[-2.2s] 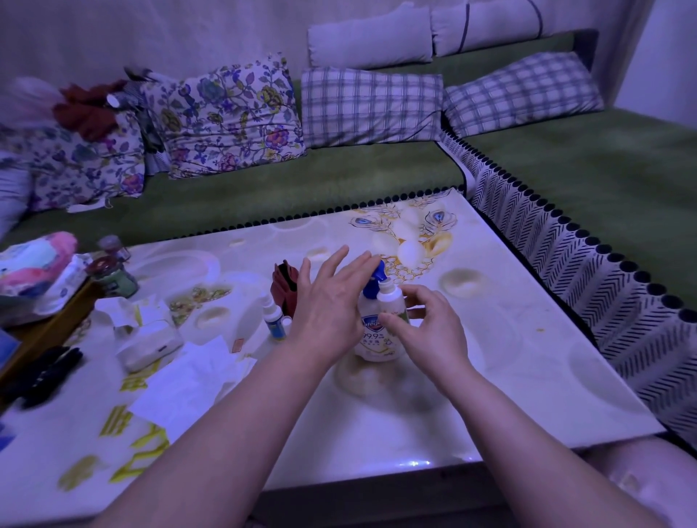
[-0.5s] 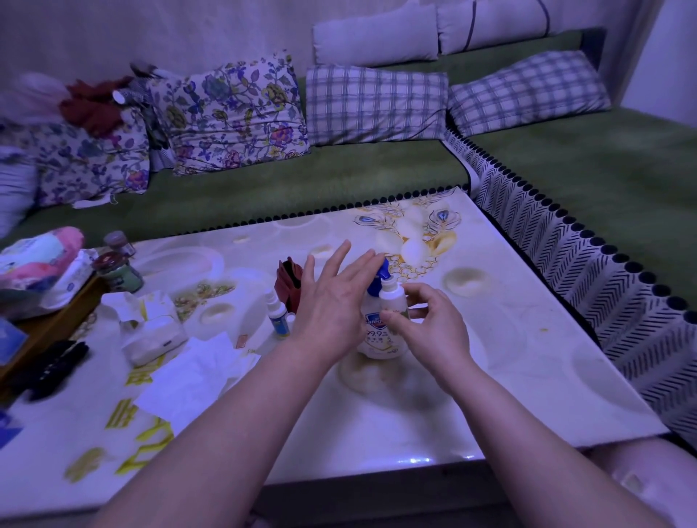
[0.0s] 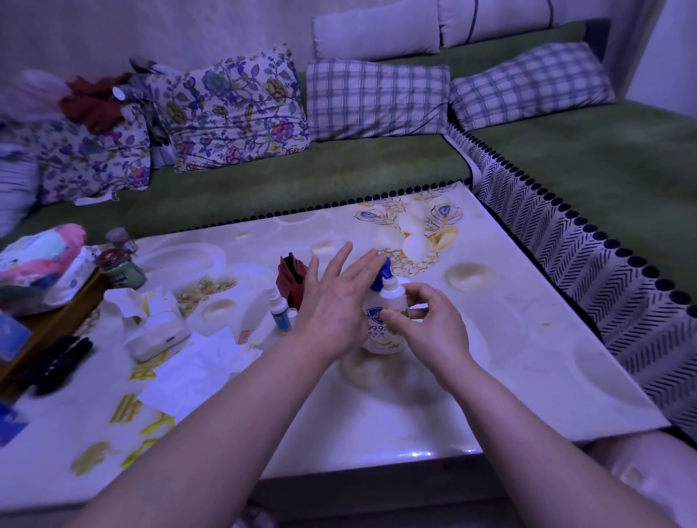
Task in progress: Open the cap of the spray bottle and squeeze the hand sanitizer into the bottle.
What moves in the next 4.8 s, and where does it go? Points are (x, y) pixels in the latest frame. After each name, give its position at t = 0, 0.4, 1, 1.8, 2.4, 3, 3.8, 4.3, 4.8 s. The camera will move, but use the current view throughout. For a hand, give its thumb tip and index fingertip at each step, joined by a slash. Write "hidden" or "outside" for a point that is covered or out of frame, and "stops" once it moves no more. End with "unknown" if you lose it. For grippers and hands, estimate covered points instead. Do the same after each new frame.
left hand: (358, 307)/(381, 246) (364, 304)/(380, 243) (356, 305)/(380, 242) (372, 308)/(381, 240) (372, 313)/(381, 244) (371, 310)/(381, 245) (374, 312)/(381, 242) (366, 312)/(379, 244) (376, 312)/(382, 242)

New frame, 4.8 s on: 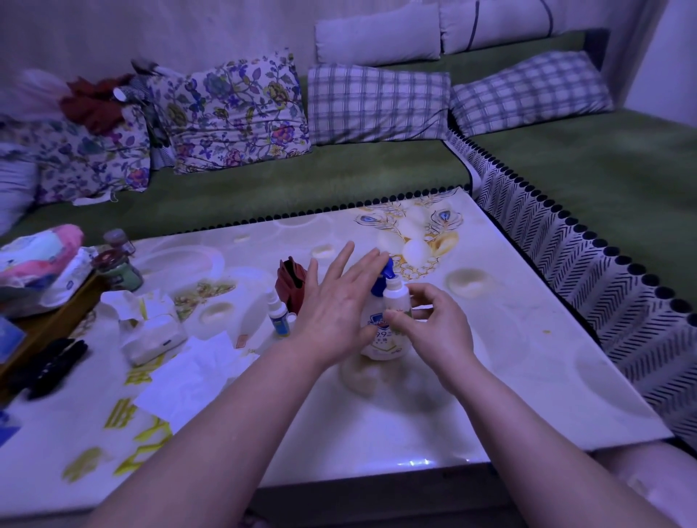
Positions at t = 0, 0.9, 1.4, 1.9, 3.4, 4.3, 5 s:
white spray bottle with green label: (397, 302) (399, 300) (397, 306) (399, 300) (403, 301) (390, 325) (317, 387)
left hand: (377, 318)/(384, 247) (376, 316)/(383, 246) (371, 321)/(383, 254) (380, 316)/(384, 245) (382, 315)/(386, 242) (334, 345)/(339, 280) (204, 405)/(212, 379)
right hand: (382, 314)/(395, 291) (385, 312)/(397, 289) (382, 316)/(397, 296) (385, 310)/(400, 288) (390, 311)/(404, 289) (377, 340)/(386, 311) (311, 406)/(312, 377)

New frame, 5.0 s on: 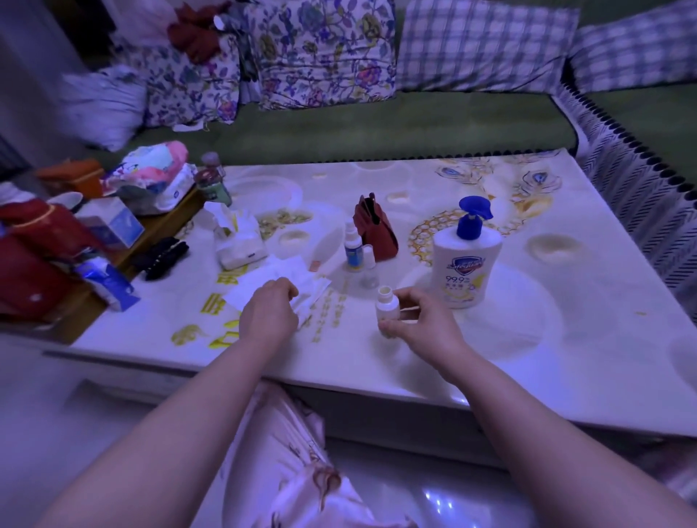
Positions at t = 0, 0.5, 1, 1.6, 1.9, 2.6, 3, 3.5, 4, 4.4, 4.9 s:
white spray bottle with green label: (388, 311) (384, 315) (416, 317) (467, 330) (476, 331) (474, 333) (467, 332) (462, 330) (462, 327) stops
white spray cap with long tube: hidden hidden (334, 304) (388, 299) (418, 309) (429, 317) (429, 315) (430, 312) (431, 307) stops
left hand: (284, 307)/(291, 289) (306, 310)/(299, 296) (328, 308)/(328, 295) (390, 303)/(389, 295) (415, 318)/(420, 305) (423, 326)/(426, 308) (425, 321)/(426, 309) (431, 316)/(427, 308) (431, 307)/(426, 304) (433, 311)/(434, 305) (445, 311)/(426, 293)
right hand: (379, 326)/(384, 301) (378, 329)/(381, 305) (405, 330)/(406, 308) (451, 339)/(455, 317) (460, 344)/(462, 318) (463, 345)/(455, 317) (450, 342)/(445, 312) (444, 340)/(439, 312) (445, 336)/(437, 308) stops

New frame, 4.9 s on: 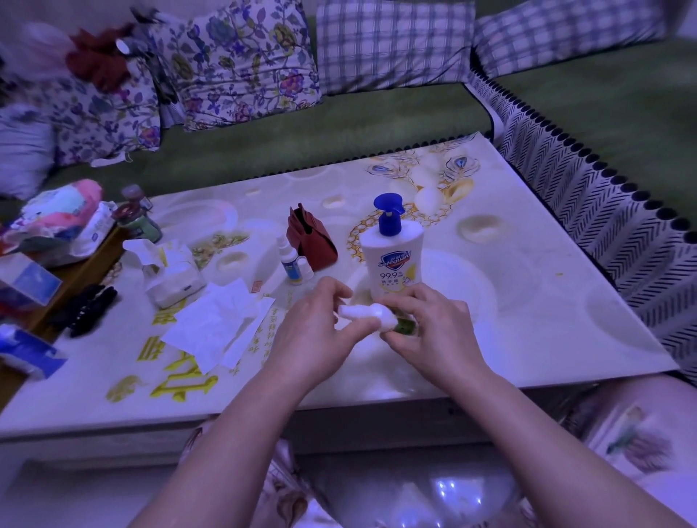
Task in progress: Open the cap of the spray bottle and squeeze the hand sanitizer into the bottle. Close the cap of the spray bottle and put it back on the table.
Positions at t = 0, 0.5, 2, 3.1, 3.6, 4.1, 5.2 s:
white spray bottle with green label: (393, 321) (393, 319) (475, 253) stops
white spray cap with long tube: (354, 311) (357, 310) (481, 228) stops
small clear bottle: (310, 283) (310, 283) (310, 283) (310, 283) (310, 283) (311, 285) (371, 299)
small white spray cap with short tube: (304, 267) (304, 267) (304, 267) (304, 267) (304, 267) (304, 267) (356, 296)
left hand: (374, 312)/(354, 297) (368, 312)/(362, 304) (357, 273)/(365, 258) (301, 299)/(305, 291) (293, 261)/(291, 241) (296, 263)/(310, 255) (358, 284)/(344, 303)
right hand: (382, 331)/(371, 305) (380, 329)/(370, 301) (469, 252)/(474, 242) (400, 305)/(387, 298) (374, 316)/(366, 312) (359, 318)/(353, 313) (369, 312)/(363, 285)

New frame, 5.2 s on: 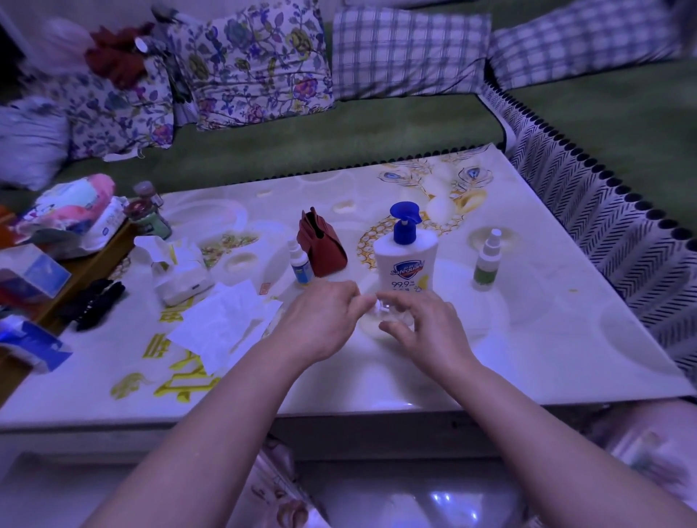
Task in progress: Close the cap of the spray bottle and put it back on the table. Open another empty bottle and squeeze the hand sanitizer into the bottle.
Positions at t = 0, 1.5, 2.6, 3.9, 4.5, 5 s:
small clear bottle: (384, 308) (394, 302) (354, 304) hidden hidden hidden
small white spray cap with short tube: (368, 304) (327, 291) hidden (285, 335) hidden hidden
left hand: (372, 292)/(356, 311) (318, 274)/(315, 296) (320, 328)/(306, 301) (199, 297)/(208, 273) (202, 308)/(204, 284) (215, 319)/(219, 295)
right hand: (381, 321)/(375, 293) (398, 312)/(406, 290) (342, 319)/(350, 303) (290, 321)/(286, 296) (286, 324)/(278, 305) (288, 322)/(282, 303)

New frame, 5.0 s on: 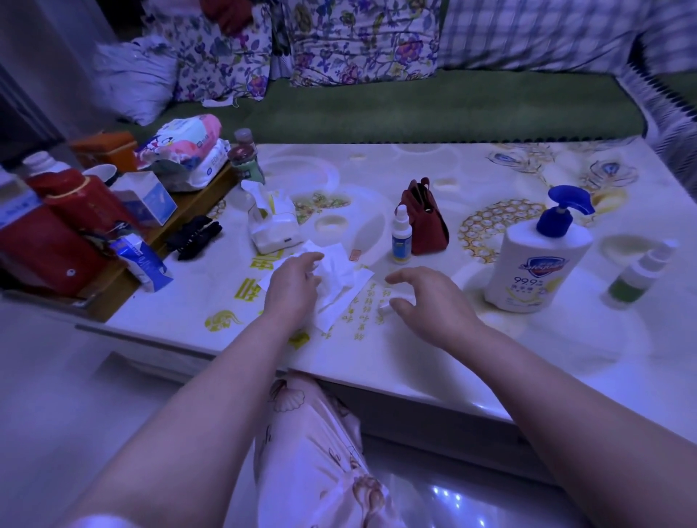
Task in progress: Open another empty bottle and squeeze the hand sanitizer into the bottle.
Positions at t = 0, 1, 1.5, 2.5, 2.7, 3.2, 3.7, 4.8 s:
small clear bottle: hidden (376, 267) (546, 261) (600, 235) (603, 226) (601, 229) (596, 237) (597, 236)
left hand: (312, 275)/(318, 252) (365, 249)/(388, 280) (509, 250)/(521, 289) (537, 210)/(578, 178) (540, 209)/(580, 176) (535, 213)/(576, 182) (567, 219)/(569, 210) (543, 217)/(584, 179)
right hand: (393, 294)/(386, 273) (398, 286)/(410, 256) (526, 272)/(541, 257) (593, 237)/(603, 223) (589, 235)/(603, 215) (592, 246)/(604, 221) (588, 248)/(599, 235) (591, 248)/(621, 201)

